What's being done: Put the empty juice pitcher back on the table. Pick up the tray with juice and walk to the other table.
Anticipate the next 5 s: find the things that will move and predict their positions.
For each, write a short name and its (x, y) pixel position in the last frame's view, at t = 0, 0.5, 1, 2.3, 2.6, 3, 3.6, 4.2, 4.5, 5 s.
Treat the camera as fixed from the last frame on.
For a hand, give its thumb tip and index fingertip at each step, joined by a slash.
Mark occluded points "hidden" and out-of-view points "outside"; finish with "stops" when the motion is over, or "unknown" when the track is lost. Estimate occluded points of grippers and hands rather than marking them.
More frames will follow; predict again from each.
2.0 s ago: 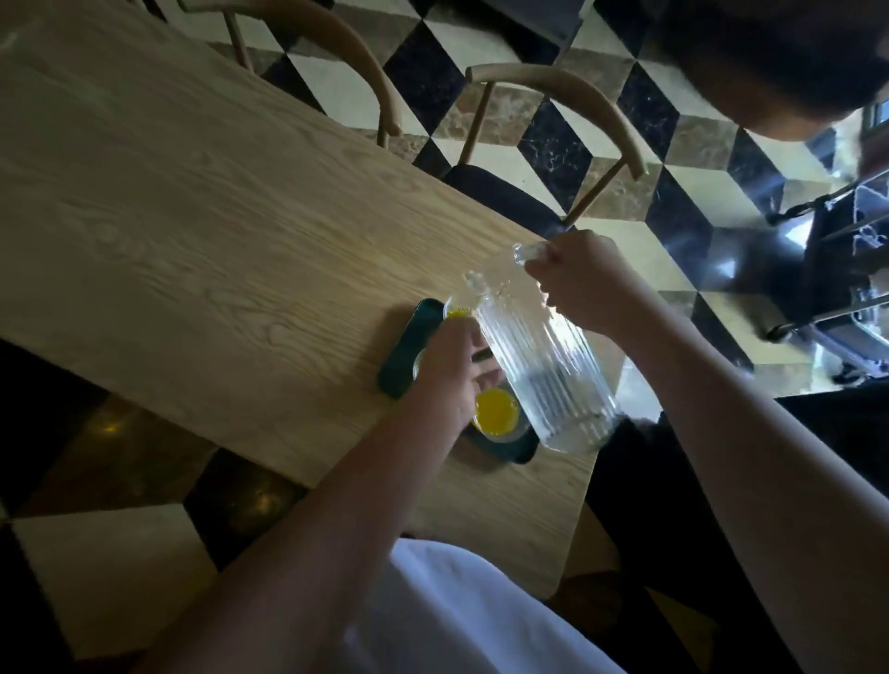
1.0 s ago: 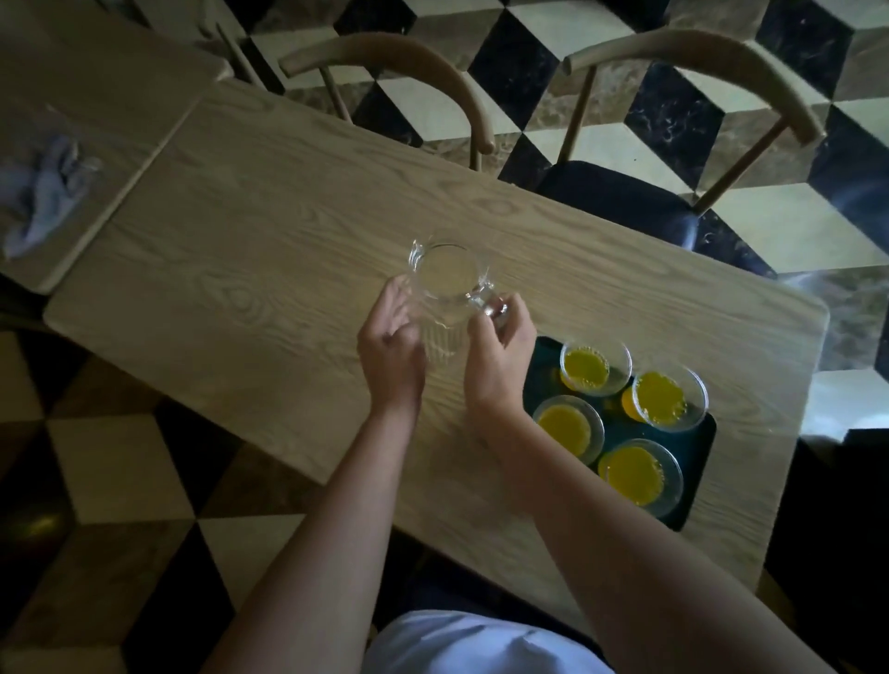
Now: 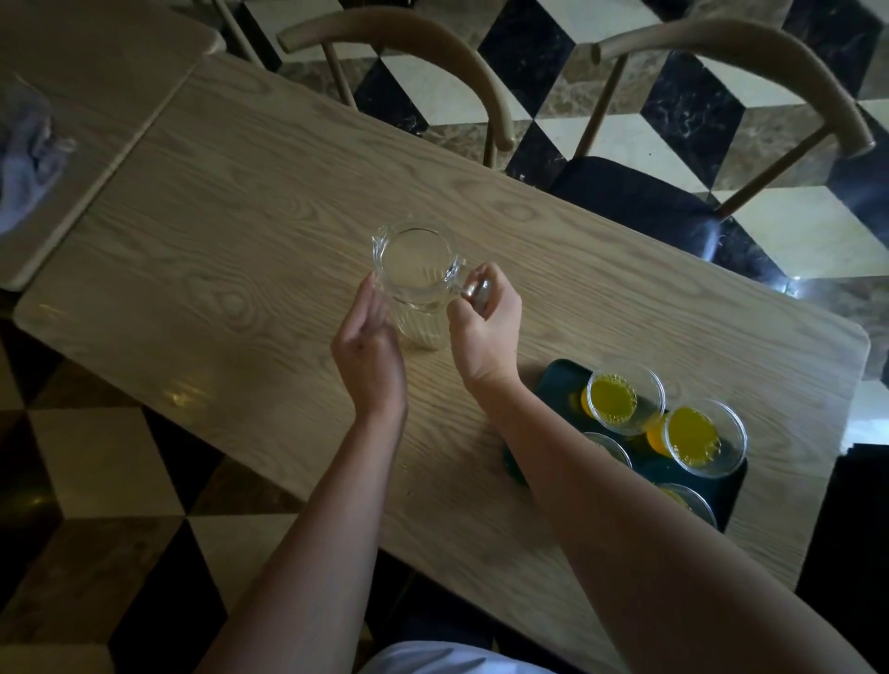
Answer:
clear glass pitcher: (418, 282) (433, 301) stops
dark green tray with four juice cups: (628, 453) (628, 453) (628, 453) (624, 466) (650, 458) (740, 431) outside hidden hidden hidden
left hand: (389, 317)/(373, 285) (386, 356)/(361, 316) (535, 446)/(529, 405) (509, 441)/(534, 378) (523, 430)/(551, 364) (568, 393)/(598, 311) (811, 283)/outside unknown
right hand: (456, 307)/(466, 306) (503, 340)/(527, 291) (771, 534)/(795, 499) (716, 557)/(743, 497) (748, 543)/(781, 486) (880, 538)/outside outside unknown

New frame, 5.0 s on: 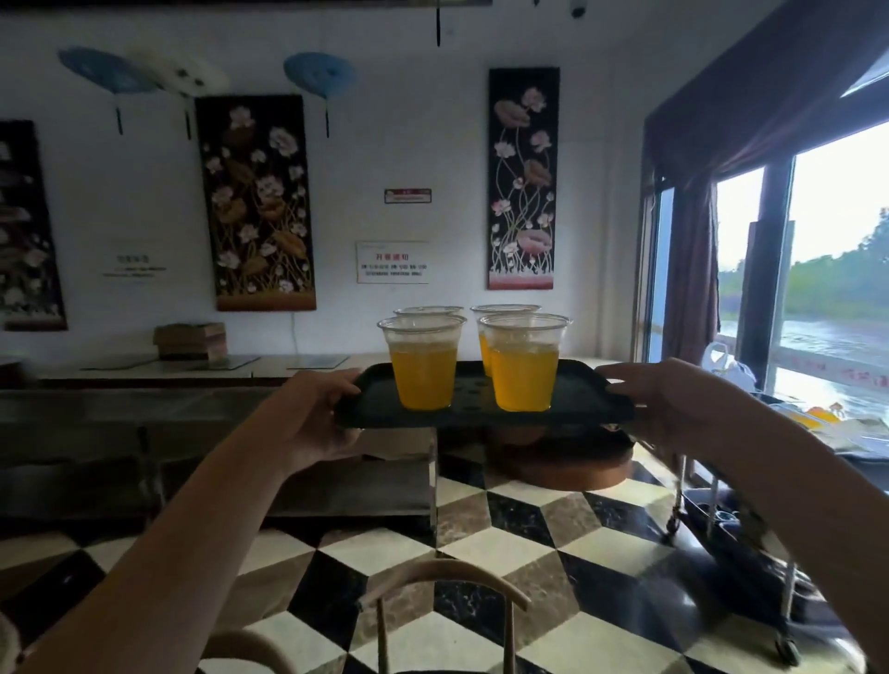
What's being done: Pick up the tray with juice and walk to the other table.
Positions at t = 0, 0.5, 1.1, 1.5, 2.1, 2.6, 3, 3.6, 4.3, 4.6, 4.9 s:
dark green tray with four juice cups: (481, 396) (452, 414) (347, 567) hidden hidden hidden hidden hidden hidden hidden hidden
left hand: (360, 402)/(381, 384) (311, 421)/(339, 400) outside/(28, 634) unknown
right hand: (609, 394)/(584, 380) (586, 412)/(559, 396) (517, 491)/(475, 469) outside unknown

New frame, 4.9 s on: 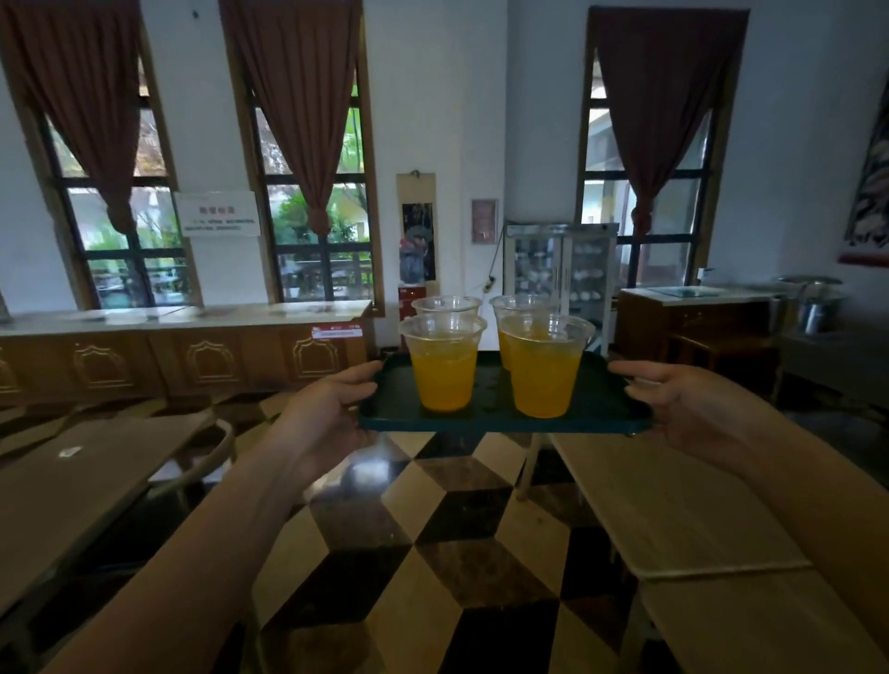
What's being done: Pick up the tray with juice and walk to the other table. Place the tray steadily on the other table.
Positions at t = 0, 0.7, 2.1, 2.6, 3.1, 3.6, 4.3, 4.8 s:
dark green tray with four juice cups: (501, 393) (505, 312) (573, 283) (593, 283) (627, 294) (665, 339) (639, 412) (617, 430)
left hand: (364, 394)/(380, 369) (445, 305)/(454, 297) (541, 276)/(548, 272) (569, 276)/(578, 272) (605, 286)/(617, 281) (638, 331)/(651, 326) (614, 398)/(625, 398) (593, 419)/(606, 419)
right hand: (626, 395)/(606, 367) (564, 320)/(559, 308) (606, 289)/(606, 281) (614, 289)/(621, 283) (645, 300)/(655, 294) (685, 347)/(698, 342) (650, 433)/(668, 425) (623, 448)/(643, 437)

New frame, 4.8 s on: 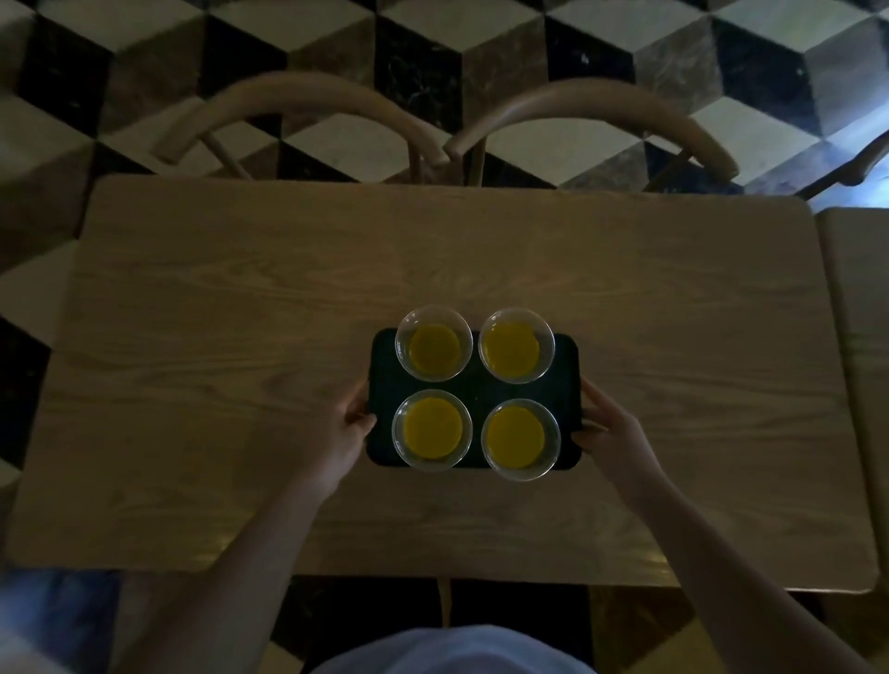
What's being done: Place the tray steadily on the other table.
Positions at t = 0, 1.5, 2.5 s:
dark green tray with four juice cups: (474, 400) (475, 384) (469, 379)
left hand: (370, 419)/(374, 376) (375, 400)/(370, 357) (367, 391)/(350, 356)
right hand: (578, 441)/(565, 372) (579, 423)/(564, 357) (577, 426)/(591, 393)

